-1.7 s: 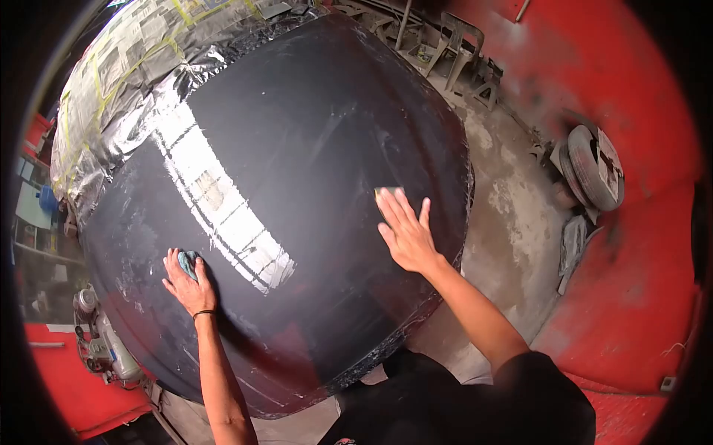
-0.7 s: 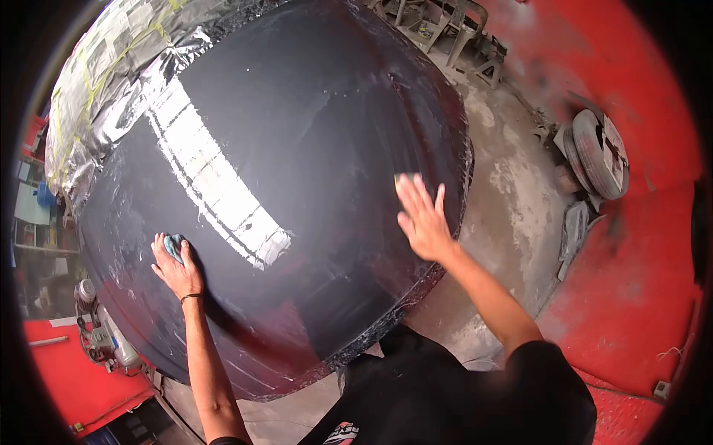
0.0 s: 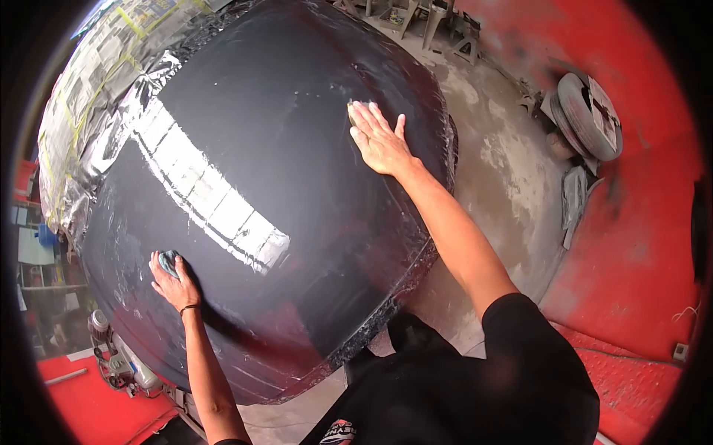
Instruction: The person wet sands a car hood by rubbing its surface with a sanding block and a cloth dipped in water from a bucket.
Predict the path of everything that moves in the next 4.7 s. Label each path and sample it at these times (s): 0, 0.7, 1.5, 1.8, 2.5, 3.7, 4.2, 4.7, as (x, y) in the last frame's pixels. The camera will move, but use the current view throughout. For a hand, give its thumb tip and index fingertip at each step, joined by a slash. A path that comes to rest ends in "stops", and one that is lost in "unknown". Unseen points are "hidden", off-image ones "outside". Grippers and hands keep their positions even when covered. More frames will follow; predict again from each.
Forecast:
blue cloth: (168, 263) (166, 265) (166, 264) (166, 263) (225, 324) (170, 297) stops
yellow-green sanding block: (359, 112) (412, 175) (399, 141) (416, 165) (365, 290) hidden hidden (189, 287)
left hand: (176, 258)/(156, 252) (174, 260)/(155, 252) (173, 259)/(153, 253) (174, 255)/(155, 251) (234, 320)/(232, 309) (174, 293)/(163, 286) stops
right hand: (354, 132)/(354, 109) (407, 130)/(407, 111) (387, 152)/(402, 124) (405, 176)/(418, 152) (347, 302)/(369, 281) (252, 316)/(250, 292) (205, 294)/(205, 265) (196, 307)/(190, 282)

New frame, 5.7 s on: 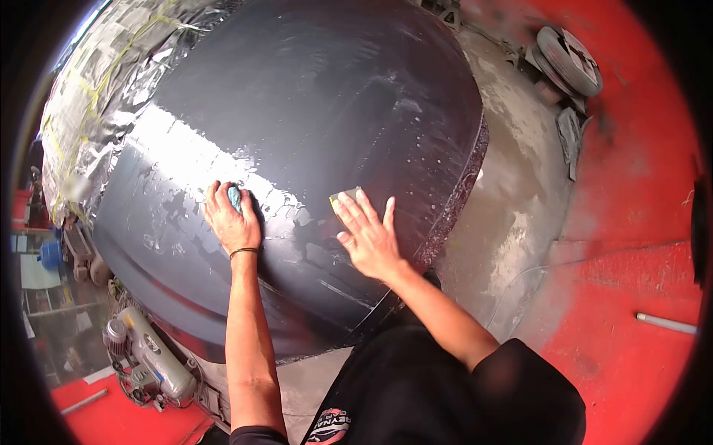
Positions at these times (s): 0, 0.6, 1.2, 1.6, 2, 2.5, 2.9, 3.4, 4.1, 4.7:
blue cloth: (235, 198) (232, 197) (306, 150) (338, 122) (336, 122) (334, 120) (335, 121) stops
yellow-green sanding block: (345, 200) (401, 144) (446, 129) (445, 151) (438, 178) (441, 183) (452, 174) (473, 119) (473, 110) (406, 242)
left hand: (243, 191)/(228, 183) (243, 192)/(229, 185) (317, 149)/(303, 130) (350, 120)/(338, 102) stops
right hand: (339, 228)/(338, 197) (395, 169)/(401, 142) (437, 142)/(445, 125) (435, 171)/(443, 149) (426, 200)/(436, 176) (426, 201)/(441, 181) (435, 187)/(451, 170) (462, 127)/(470, 116) (467, 113)/(473, 103) (381, 261)/(405, 238)

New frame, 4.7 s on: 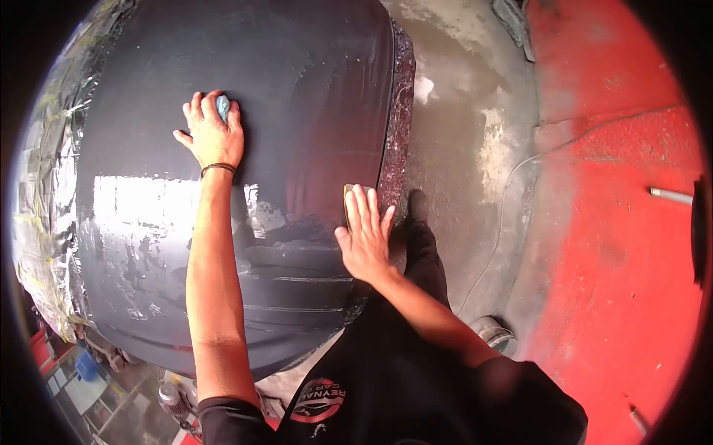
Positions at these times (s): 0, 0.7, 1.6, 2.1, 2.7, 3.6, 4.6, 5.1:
blue cloth: (223, 108) (143, 207) (146, 203) (145, 204) (144, 206) (132, 233) (166, 211) (163, 216)
yellow-green sanding block: (353, 196) (316, 96) (181, 128) (163, 169) (179, 74) (147, 125) (210, 85) (162, 68)
left hand: (232, 104)/(216, 93) (148, 200)/(133, 195) (152, 204)/(132, 198) unknown
right hand: (336, 228)/(350, 192) (298, 123)/(310, 93) (188, 154)/(184, 121) (181, 188)/(162, 167) (181, 94)/(182, 68) (150, 149)/(149, 119) (217, 103)/(211, 80) (166, 82)/(162, 68)

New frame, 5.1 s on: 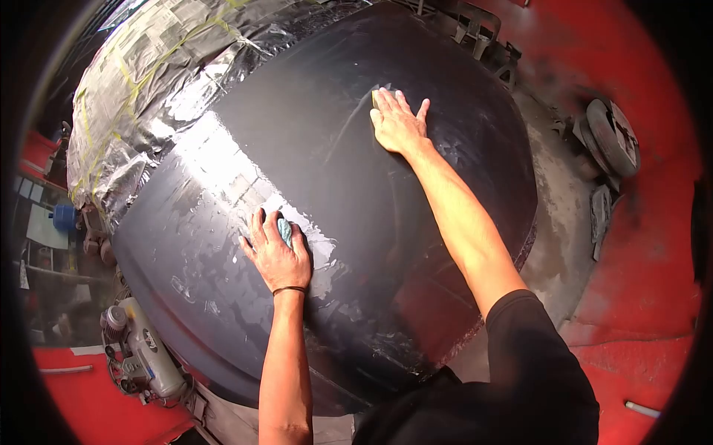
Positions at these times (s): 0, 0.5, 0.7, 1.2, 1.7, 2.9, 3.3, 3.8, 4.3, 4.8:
blue cloth: (284, 231) (279, 230) (279, 233) (278, 231) (274, 228) (458, 203) (352, 217) (282, 262) stops
yellow-green sanding block: (379, 99) (448, 116) (424, 196) (480, 173) (495, 134) (449, 232) (432, 256) (408, 286) (435, 294) (466, 275)
left hand: (292, 226)/(274, 213) (289, 226)/(274, 211) (289, 225)/(275, 211) (288, 225)/(273, 210) (285, 225)/(270, 209) (480, 199)/(454, 207) (365, 214)/(360, 215) (295, 257)/(279, 243) stops
right hand: (374, 117)/(377, 96) (442, 131)/(447, 113) (424, 227)/(420, 196) (472, 198)/(476, 172) (487, 135)/(497, 129) (438, 261)/(446, 234) (390, 306)/(394, 276) (397, 309)/(404, 279) (422, 319)/(431, 293) (454, 300)/(464, 274)

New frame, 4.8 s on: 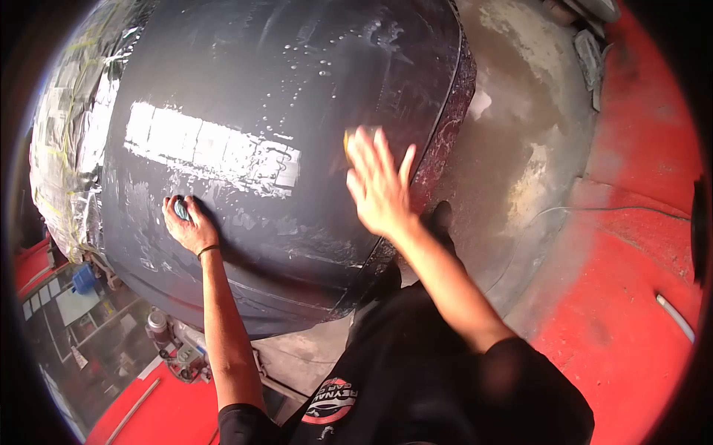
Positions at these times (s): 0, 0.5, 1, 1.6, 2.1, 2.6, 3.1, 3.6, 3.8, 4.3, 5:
blue cloth: (182, 209) (179, 212) (177, 213) (177, 213) (184, 163) (564, 54) outside outside outside outside outside
yellow-green sanding block: (354, 141) (375, 104) (425, 70) (426, 91) (548, 95) (585, 43) outside outside outside hidden hidden
left hand: (187, 198)/(174, 197) (184, 199)/(173, 198) (183, 200)/(170, 199) (180, 201)/(168, 200) (187, 145)/(169, 146) (581, 38)/(570, 48) outside outside (370, 3)/outside outside outside
right hand: (350, 176)/(352, 141) (369, 136)/(372, 103) (408, 92)/(421, 69) (414, 113)/(425, 87) (558, 90)/(549, 88) (592, 35)/(580, 36) outside outside outside (287, 5)/(288, 9) outside

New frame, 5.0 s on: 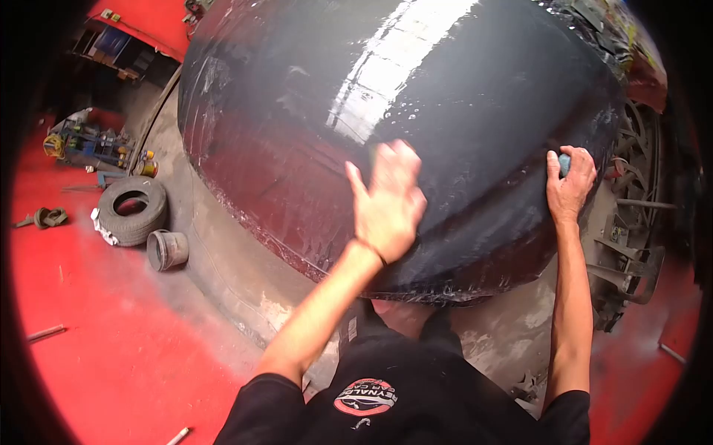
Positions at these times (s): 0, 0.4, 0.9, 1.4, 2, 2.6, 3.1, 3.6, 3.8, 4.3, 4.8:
blue cloth: (564, 166) (565, 157) (566, 157) (568, 155) (570, 155) (574, 156) (574, 154) (568, 150) (567, 151) (563, 154) (560, 155)
yellow-green sanding block: hidden hidden (341, 203) (333, 206) (230, 190) (255, 217) (281, 243) (316, 269) (337, 254) (410, 204) (507, 165)
left hand: (416, 195)/(411, 155) (367, 177)/(351, 143) (380, 225)/(363, 192) (365, 229)/(349, 197) (247, 180)/(230, 172) (253, 195)/(233, 188) (313, 244)/(287, 229) (344, 267)/(316, 251) (323, 246)/(295, 229) (422, 244)/(432, 209) (525, 198)/(523, 163)

